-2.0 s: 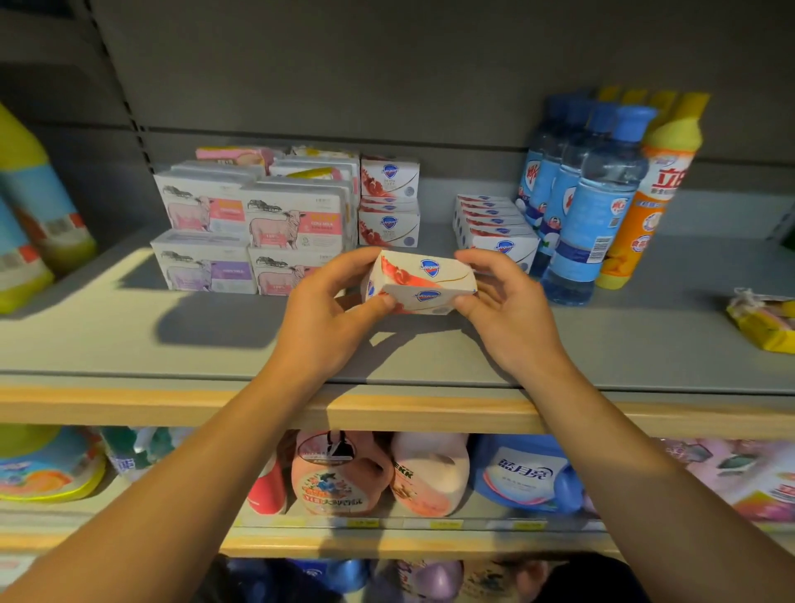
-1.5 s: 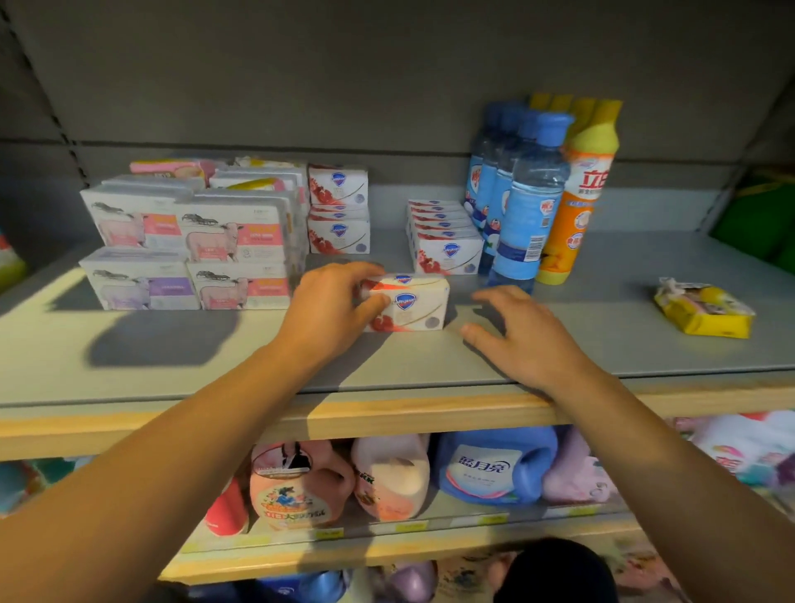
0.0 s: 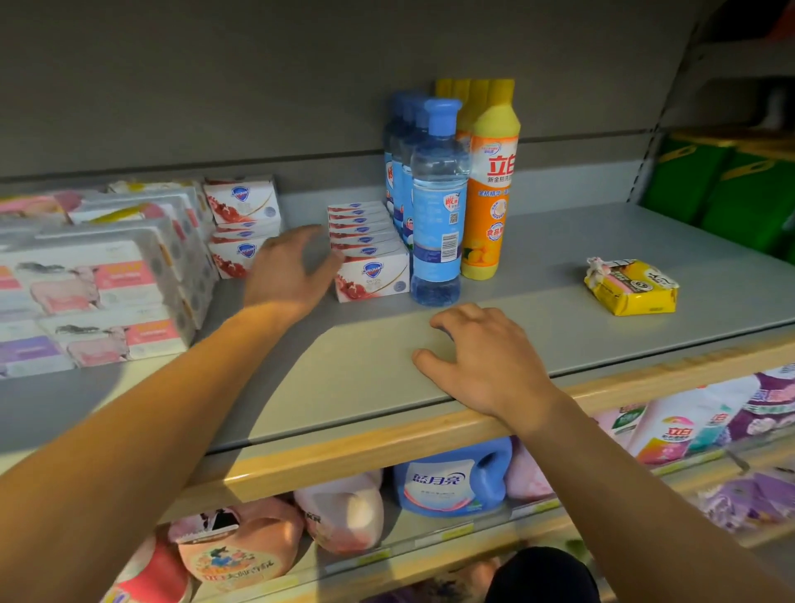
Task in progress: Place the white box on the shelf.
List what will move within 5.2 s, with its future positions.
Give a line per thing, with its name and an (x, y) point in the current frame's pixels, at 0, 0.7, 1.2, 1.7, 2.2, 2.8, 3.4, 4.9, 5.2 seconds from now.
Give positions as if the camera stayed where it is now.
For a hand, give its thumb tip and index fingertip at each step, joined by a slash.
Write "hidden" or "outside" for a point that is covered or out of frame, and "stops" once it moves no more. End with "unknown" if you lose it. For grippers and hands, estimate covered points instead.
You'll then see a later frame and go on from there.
white pomegranate soap box: (240, 256) (280, 253) (266, 326) (274, 327) (277, 316) (278, 317) (259, 294) (361, 189) (355, 189)
left hand: (339, 252)/(319, 228) (275, 267)/(270, 240) (259, 300)/(268, 306) (240, 300)/(261, 296) (235, 294)/(262, 310) (253, 322)/(244, 280) (241, 293)/(230, 266) (344, 180)/(335, 179) (325, 175)/(316, 162)
right hand: (417, 348)/(431, 319) (366, 349)/(370, 323) (313, 349)/(313, 284) (303, 323)/(310, 297) (325, 284)/(316, 311) (318, 339)/(315, 280) (345, 336)/(359, 297) (363, 342)/(378, 319) (364, 345)/(378, 320)

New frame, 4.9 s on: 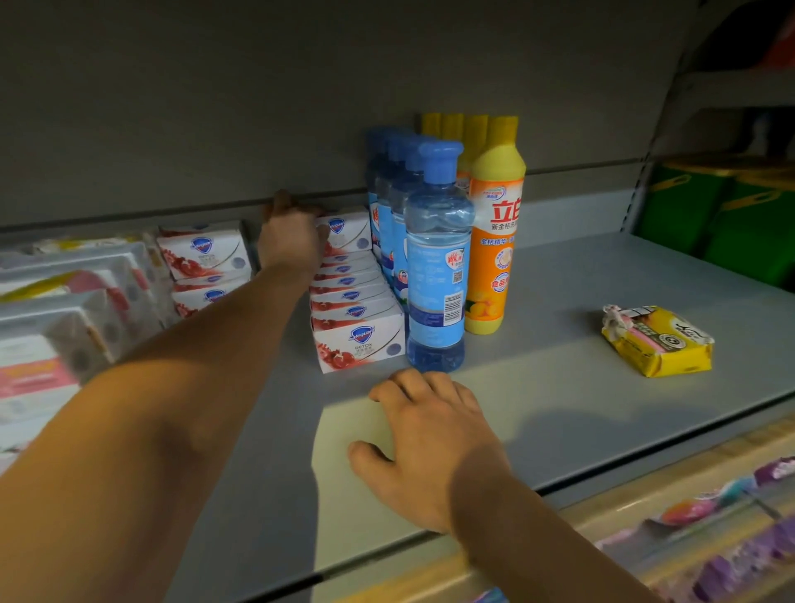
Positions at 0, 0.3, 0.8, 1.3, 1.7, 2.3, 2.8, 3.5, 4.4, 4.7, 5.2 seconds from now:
white pomegranate soap box: (209, 298) (209, 298) (209, 298) (209, 298) (211, 297) (172, 438) (141, 457) (160, 446) (243, 408) (275, 304) (338, 251)
left hand: (323, 224)/(312, 222) (301, 221)/(291, 207) (138, 418)/(160, 399) (41, 437)/(68, 432) (49, 435)/(67, 428) (82, 472)/(94, 414) (30, 433)/(94, 455) (67, 460)/(77, 423) (198, 417)/(191, 385) (239, 306)/(218, 281) (321, 246)/(311, 223)
right hand: (355, 437)/(371, 394) (356, 440)/(370, 396) (295, 429)/(305, 380) (204, 327)/(217, 269) (233, 306)/(225, 269) (200, 395)/(192, 389) (169, 452)/(178, 412) (202, 456)/(191, 370) (345, 418)/(355, 360) (389, 426)/(406, 387) (391, 428)/(406, 391)

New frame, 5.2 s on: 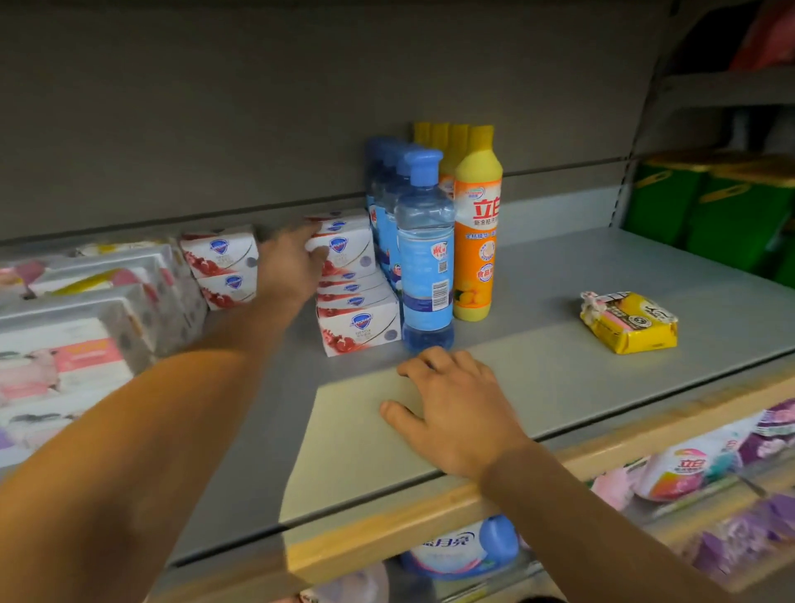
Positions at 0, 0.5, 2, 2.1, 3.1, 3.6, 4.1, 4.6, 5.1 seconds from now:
white pomegranate soap box: (220, 252) (220, 252) (220, 252) (216, 252) (202, 369) (182, 418) (188, 405) (194, 422) (198, 410)
left hand: (324, 245)/(315, 224) (329, 237)/(317, 228) (76, 409)/(91, 400) (69, 413)/(81, 403) (112, 402)/(128, 403) (124, 404)/(146, 405) (82, 396)/(159, 412) (125, 401)/(155, 410) (146, 435)/(136, 385)
right hand: (386, 398)/(401, 371) (386, 397)/(399, 368) (209, 294)/(218, 251) (210, 281)/(218, 237) (191, 363)/(192, 337) (203, 464)/(202, 376) (207, 380)/(219, 395) (228, 386)/(217, 377) (233, 418)/(214, 370)

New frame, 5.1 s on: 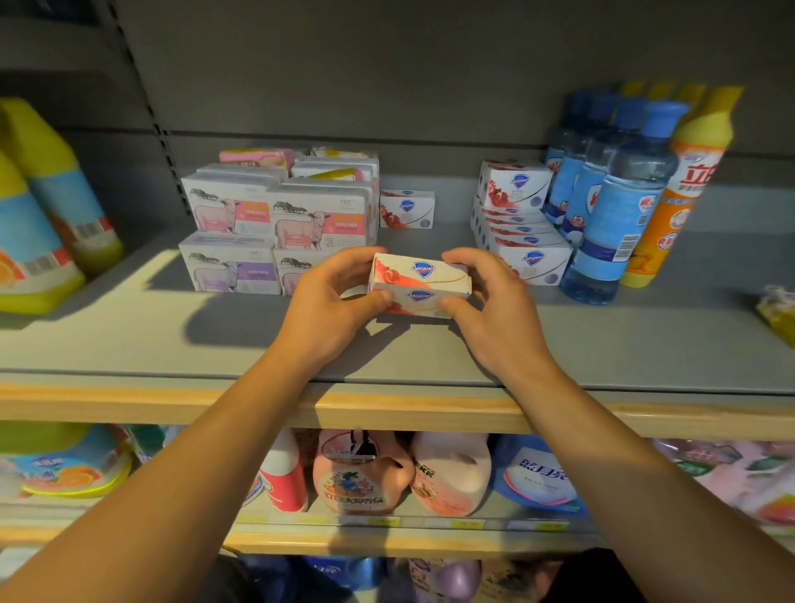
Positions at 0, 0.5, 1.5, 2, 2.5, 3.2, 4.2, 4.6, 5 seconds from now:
white pomegranate soap box: (420, 286) (454, 302) (524, 192) stops
white pomegranate soap box: (407, 209) (407, 209) (407, 209) (407, 209) (407, 209) (405, 207) (439, 256) (479, 307) (462, 286)
left hand: (388, 291)/(384, 255) (433, 305)/(428, 271) (512, 183)/(502, 163) (510, 189)/(506, 163) (450, 259)/(455, 242) (334, 264)/(343, 264) (376, 256)/(383, 252) (457, 298)/(457, 260) (438, 276)/(441, 261)
right hand: (440, 300)/(442, 258) (478, 305)/(481, 261) (541, 316)/(540, 302) (542, 316)/(540, 305) (536, 312)/(539, 300) (398, 218)/(413, 198) (444, 255)/(445, 224) (485, 309)/(482, 276) (484, 329)/(497, 250)

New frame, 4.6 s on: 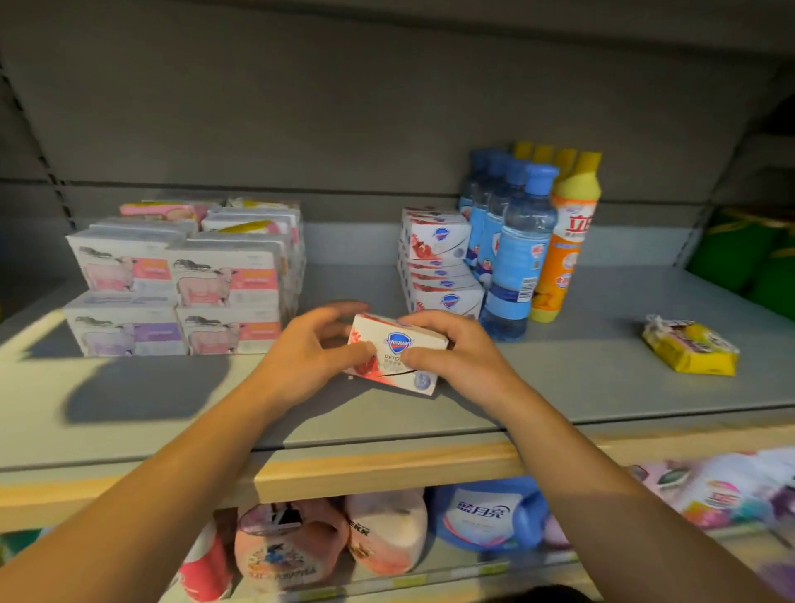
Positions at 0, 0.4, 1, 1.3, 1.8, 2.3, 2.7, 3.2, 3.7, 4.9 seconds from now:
white pomegranate soap box: (396, 354) (379, 334) (390, 340) (391, 332) (386, 349) (386, 342) (370, 327) (430, 243) (443, 248) (444, 246)
left hand: (370, 348)/(371, 309) (351, 327)/(356, 311) (361, 332)/(366, 335) (366, 347)/(364, 319) (355, 330)/(352, 302) (359, 342)/(357, 311) (344, 323)/(338, 302) (411, 236)/(400, 222) (427, 239)/(421, 221) (236, 343)/(241, 340)
right hand: (398, 358)/(394, 325) (397, 379)/(407, 299) (432, 306)/(411, 339) (423, 321)/(410, 325) (414, 351)/(415, 314) (414, 358)/(408, 310) (455, 349)/(459, 317) (460, 372)/(465, 343) (462, 369)/(464, 341) (361, 353)/(361, 325)

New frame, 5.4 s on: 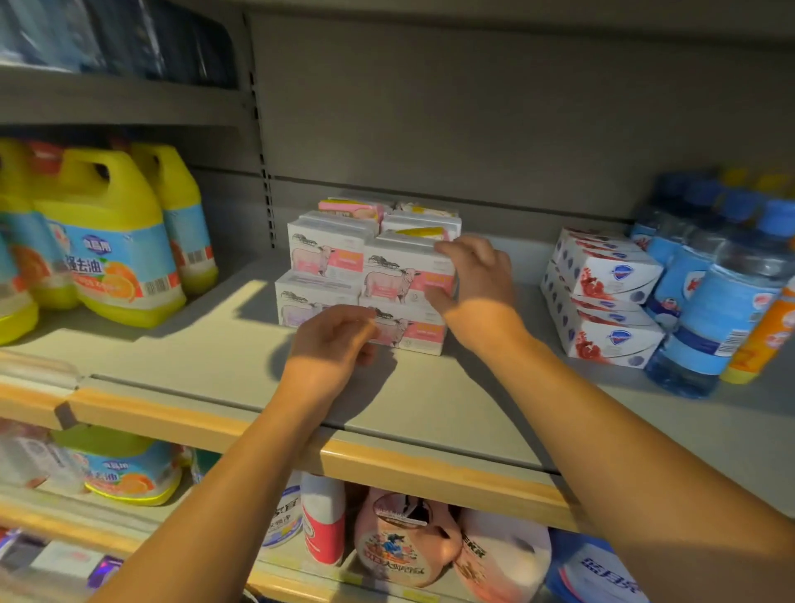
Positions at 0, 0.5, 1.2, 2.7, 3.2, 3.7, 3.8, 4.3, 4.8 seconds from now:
white and pink cow soap box: (407, 275) (408, 276) (519, 354) (534, 369) (527, 377) (530, 364) (524, 345) (522, 288) (523, 273)
left hand: (364, 325)/(375, 320) (367, 325)/(376, 322) (490, 348)/(483, 311) (503, 359)/(502, 318) (504, 369)/(502, 334) (534, 373)/(543, 334) (527, 355)/(534, 318) (524, 293)/(526, 267) (523, 275)/(524, 252)
right hand: (429, 288)/(438, 245) (430, 291)/(436, 252) (549, 354)/(556, 324) (558, 384)/(576, 341) (552, 389)/(561, 352) (597, 403)/(602, 376) (593, 406)/(597, 377) (595, 407)/(595, 378) (603, 409)/(597, 384)

